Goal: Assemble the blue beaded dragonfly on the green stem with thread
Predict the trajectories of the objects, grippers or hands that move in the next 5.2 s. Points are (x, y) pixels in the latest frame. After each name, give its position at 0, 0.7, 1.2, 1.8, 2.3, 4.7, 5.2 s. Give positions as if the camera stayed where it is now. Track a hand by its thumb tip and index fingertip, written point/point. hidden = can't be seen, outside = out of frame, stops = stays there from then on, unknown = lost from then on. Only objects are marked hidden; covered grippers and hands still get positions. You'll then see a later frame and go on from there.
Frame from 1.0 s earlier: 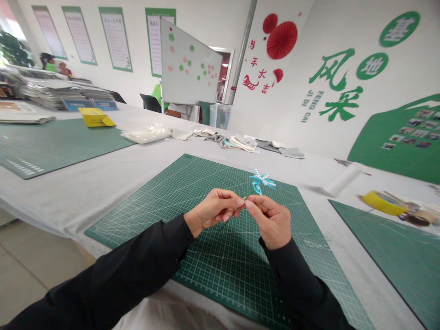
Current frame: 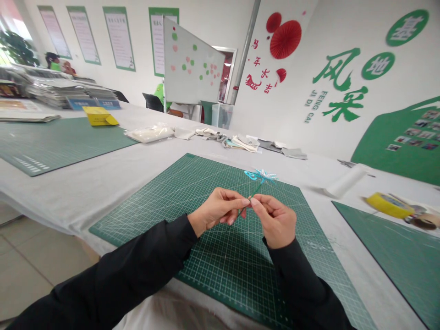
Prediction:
blue beaded dragonfly on green stem: (261, 180) (264, 183) (255, 174) (264, 186) (252, 179) (239, 168) (242, 171)
left hand: (250, 202)/(248, 213) (249, 201)/(248, 201) (244, 193)/(243, 193) (249, 205)/(248, 206) (242, 200)/(237, 205) (236, 188)/(234, 190) (237, 189)/(236, 190)
right hand: (253, 200)/(251, 201) (250, 199)/(248, 199) (246, 200)/(241, 201) (257, 197)/(254, 195) (294, 194)/(289, 194) (299, 201)/(299, 190) (237, 198)/(233, 198)

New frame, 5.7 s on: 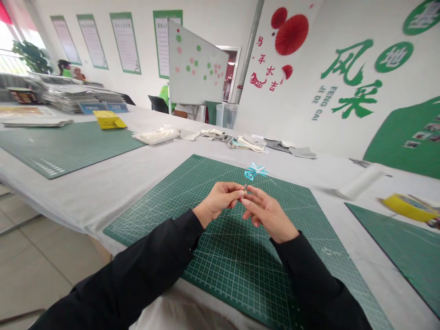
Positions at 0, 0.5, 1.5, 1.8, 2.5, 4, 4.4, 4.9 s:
blue beaded dragonfly on green stem: (252, 174) (251, 172) (253, 172) (258, 173) (262, 175) (260, 177) stops
right hand: (244, 200)/(244, 188) (267, 190)/(270, 207) (250, 194)/(249, 192) (254, 197)/(251, 191) (256, 197)/(253, 194) (254, 197)/(253, 196) stops

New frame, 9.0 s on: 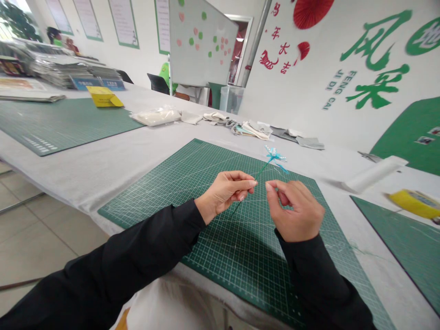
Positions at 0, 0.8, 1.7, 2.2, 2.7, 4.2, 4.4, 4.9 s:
blue beaded dragonfly on green stem: (272, 159) (272, 161) (271, 163) (272, 162) (270, 165) (265, 165) (263, 163) (259, 161)
right hand: (269, 187)/(267, 188) (267, 189)/(266, 190) (266, 189)/(262, 192) stops

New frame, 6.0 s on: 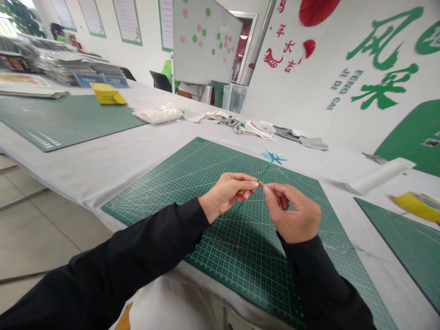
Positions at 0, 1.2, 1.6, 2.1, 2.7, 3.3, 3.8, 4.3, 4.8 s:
blue beaded dragonfly on green stem: (272, 161) (266, 155) (268, 157) (263, 155) (265, 158) (271, 159) (272, 159) (276, 161) (277, 163)
right hand: (268, 189)/(265, 191) (274, 183)/(266, 180) (286, 187)/(287, 179) (309, 185)/(308, 173) (258, 189)/(254, 186) (265, 185)/(262, 187) (265, 187)/(262, 189) stops

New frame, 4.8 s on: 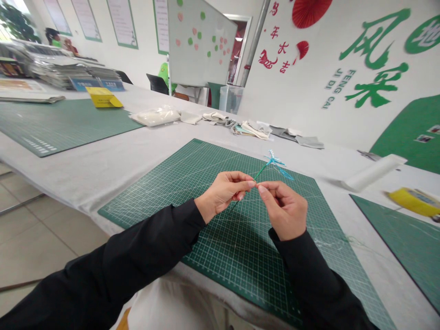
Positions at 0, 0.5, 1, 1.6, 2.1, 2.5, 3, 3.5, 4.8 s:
blue beaded dragonfly on green stem: (271, 162) (270, 163) (269, 162) (268, 161) (264, 157) (264, 156) (264, 156) (265, 157) (264, 160)

